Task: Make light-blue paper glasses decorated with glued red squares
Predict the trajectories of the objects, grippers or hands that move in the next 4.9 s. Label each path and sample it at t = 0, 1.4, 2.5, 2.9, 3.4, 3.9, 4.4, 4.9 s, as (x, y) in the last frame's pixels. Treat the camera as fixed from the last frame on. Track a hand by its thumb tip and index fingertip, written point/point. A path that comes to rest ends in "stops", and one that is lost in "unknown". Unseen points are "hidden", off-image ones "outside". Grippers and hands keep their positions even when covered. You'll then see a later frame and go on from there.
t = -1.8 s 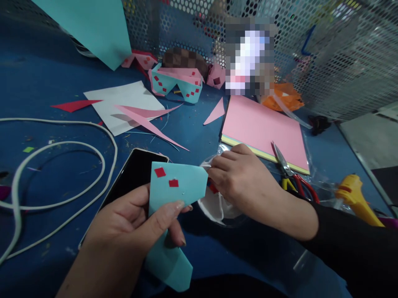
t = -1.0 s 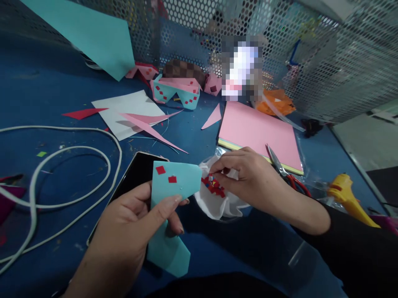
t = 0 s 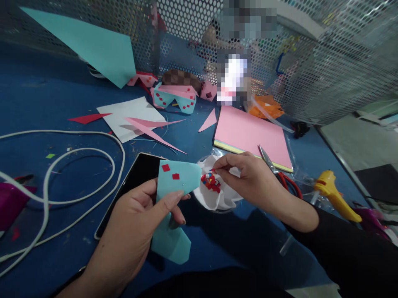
light-blue paper glasses cutout: (171, 201) (203, 190) (205, 194) (204, 195) (205, 193) (205, 188) (203, 180) (208, 187)
small red paper square: (213, 171) (227, 181) (219, 192) (218, 192) (219, 191) (222, 187) stops
left hand: (186, 189)/(183, 197) (220, 181)/(215, 183) (219, 193)/(217, 194) (217, 192)/(214, 195) (218, 191)/(215, 193) (218, 186)/(215, 187) (216, 180)/(216, 180) (220, 186)/(220, 188)
right hand: (221, 171)/(213, 173) (231, 178)/(231, 186) (225, 191)/(220, 195) (230, 187)/(220, 189) (226, 190)/(220, 195) (232, 187)/(227, 191) stops

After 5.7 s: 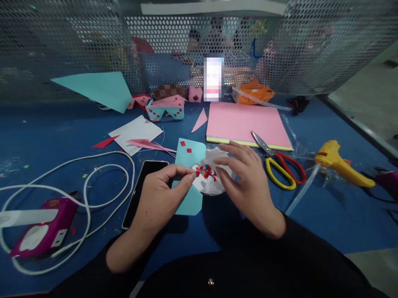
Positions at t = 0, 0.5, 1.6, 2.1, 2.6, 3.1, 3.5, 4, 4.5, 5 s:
light-blue paper glasses cutout: (187, 177) (195, 180) (195, 187) (194, 192) (191, 195) (191, 193) (191, 194) (192, 198) (193, 203) (192, 203)
small red paper square: (197, 173) (205, 176) (215, 176) (213, 178) (206, 188) stops
left hand: (197, 173)/(197, 175) (202, 179)/(205, 181) (205, 189)/(184, 193) (211, 189)/(199, 174) (207, 187)/(204, 197) (207, 188)/(205, 198) (207, 189)/(205, 199) (210, 189)/(209, 197) stops
right hand: (218, 168)/(213, 167) (209, 177)/(208, 180) (219, 174)/(220, 178) (217, 177)/(218, 182) (212, 182)/(213, 187) (211, 184)/(212, 189) (210, 186)/(212, 188) (217, 179)/(213, 171) (216, 182)/(213, 171) (216, 183)/(211, 171)

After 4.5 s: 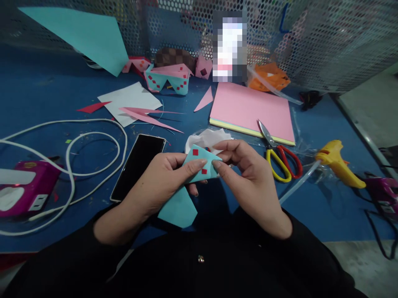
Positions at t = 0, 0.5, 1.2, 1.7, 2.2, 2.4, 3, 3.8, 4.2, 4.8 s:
light-blue paper glasses cutout: (188, 182) (188, 182) (189, 179) (195, 169) (201, 177) (204, 179) (236, 178) (233, 166) (228, 167) (229, 164)
yellow hot glue gun: (335, 161) (335, 161) (335, 161) (335, 161) (335, 161) (335, 161) (335, 161) (335, 161) (324, 154) outside
small red paper square: (204, 171) (205, 171) (205, 172) (217, 159) (229, 168) (233, 172) (271, 189) (260, 174) (255, 180) (252, 176)
left hand: (210, 166)/(207, 176) (210, 168)/(206, 175) (210, 166)/(205, 174) (202, 165)/(194, 178) (215, 171)/(201, 188) (219, 171)/(204, 190) (204, 150)/(205, 146) (211, 167)/(200, 160) (205, 168)/(193, 162) (205, 167)/(201, 156)
right hand: (217, 163)/(215, 151) (216, 164)/(213, 151) (218, 164)/(215, 150) (222, 160)/(223, 143) (230, 169)/(231, 151) (251, 163)/(245, 146) (285, 170)/(276, 171) (301, 166)/(296, 152) (326, 166)/(325, 166) (394, 146)/(370, 146)

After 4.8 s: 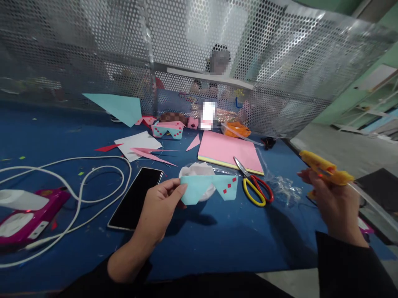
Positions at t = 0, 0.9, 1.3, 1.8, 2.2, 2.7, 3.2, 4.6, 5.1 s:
yellow hot glue gun: (325, 170) (225, 202) (222, 203) (222, 203) (222, 203) (221, 202) (220, 201) (222, 202) (224, 203)
small red paper square: (225, 191) (223, 184) (222, 184) (222, 184) (221, 183) (221, 184) (217, 188) stops
left hand: (194, 185)/(192, 180) (190, 187)/(195, 176) (191, 187)/(196, 176) (191, 186)/(195, 175) stops
right hand: (310, 170)/(303, 172) (216, 206)/(213, 202) (212, 208)/(211, 205) (212, 207)/(213, 206) (212, 207)/(215, 207) (213, 205)/(215, 209) (213, 204)/(216, 208) (216, 208)/(216, 206) (218, 211)/(216, 205)

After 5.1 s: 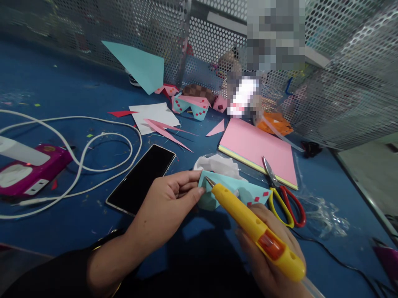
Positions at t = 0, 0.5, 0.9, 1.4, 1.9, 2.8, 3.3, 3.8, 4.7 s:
light-blue paper glasses cutout: (234, 185) (234, 184) (234, 185) (235, 185) (229, 182) (227, 180) (220, 168) (199, 142) (196, 140)
yellow hot glue gun: (259, 230) (259, 231) (261, 232) (261, 233) (268, 224) (357, 206) (333, 206) (341, 214) (341, 214)
small red paper square: (249, 204) (249, 203) (250, 204) (249, 202) (250, 200) (251, 196) (243, 178) (226, 149) (222, 146)
left hand: (210, 187)/(218, 170) (211, 186)/(217, 169) (211, 187)/(218, 171) (209, 186)/(216, 171) (209, 188)/(217, 174) (205, 181)/(199, 167) (197, 170)/(192, 159) (175, 155)/(170, 146) (171, 155)/(166, 147)
right hand: (241, 231)/(239, 220) (239, 227)/(240, 227) (240, 226)/(242, 226) (240, 231)/(238, 224) (247, 225)/(242, 226) (348, 217)/(343, 206) (341, 219)/(328, 213) (289, 204)/(267, 192) (207, 171)/(205, 173)

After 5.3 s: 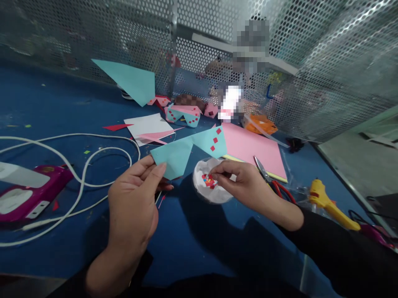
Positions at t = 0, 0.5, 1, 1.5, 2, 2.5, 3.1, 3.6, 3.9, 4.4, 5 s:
light-blue paper glasses cutout: (190, 146) (224, 174) (228, 207) (228, 205) (225, 205) (227, 204) (224, 202) (227, 205) (228, 209) (224, 211) (220, 213)
small red paper square: (213, 149) (248, 185) hidden hidden hidden hidden hidden hidden hidden hidden hidden
small red paper square: (210, 176) (257, 213) (230, 197) (230, 195) (224, 200) (220, 199) (223, 203) (231, 197) (229, 199) (226, 200) (221, 200)
left hand: (171, 161)/(165, 155) (204, 181)/(201, 168) (226, 206)/(228, 193) (225, 209)/(223, 211) (223, 205)/(225, 201) (221, 202)/(221, 202) (221, 203)/(223, 207) (222, 205)/(224, 206) (224, 208)/(223, 211) (225, 203)/(222, 199) (225, 203)/(224, 204)
right hand: (215, 175)/(209, 180) (262, 211)/(254, 218) (237, 197)/(232, 204) (234, 195)/(230, 200) (231, 200)/(224, 199) (236, 196)/(230, 193) (228, 201)/(227, 203) (235, 198)/(234, 203) (234, 199)/(232, 203) (232, 201)/(229, 204) (227, 200)/(227, 204)

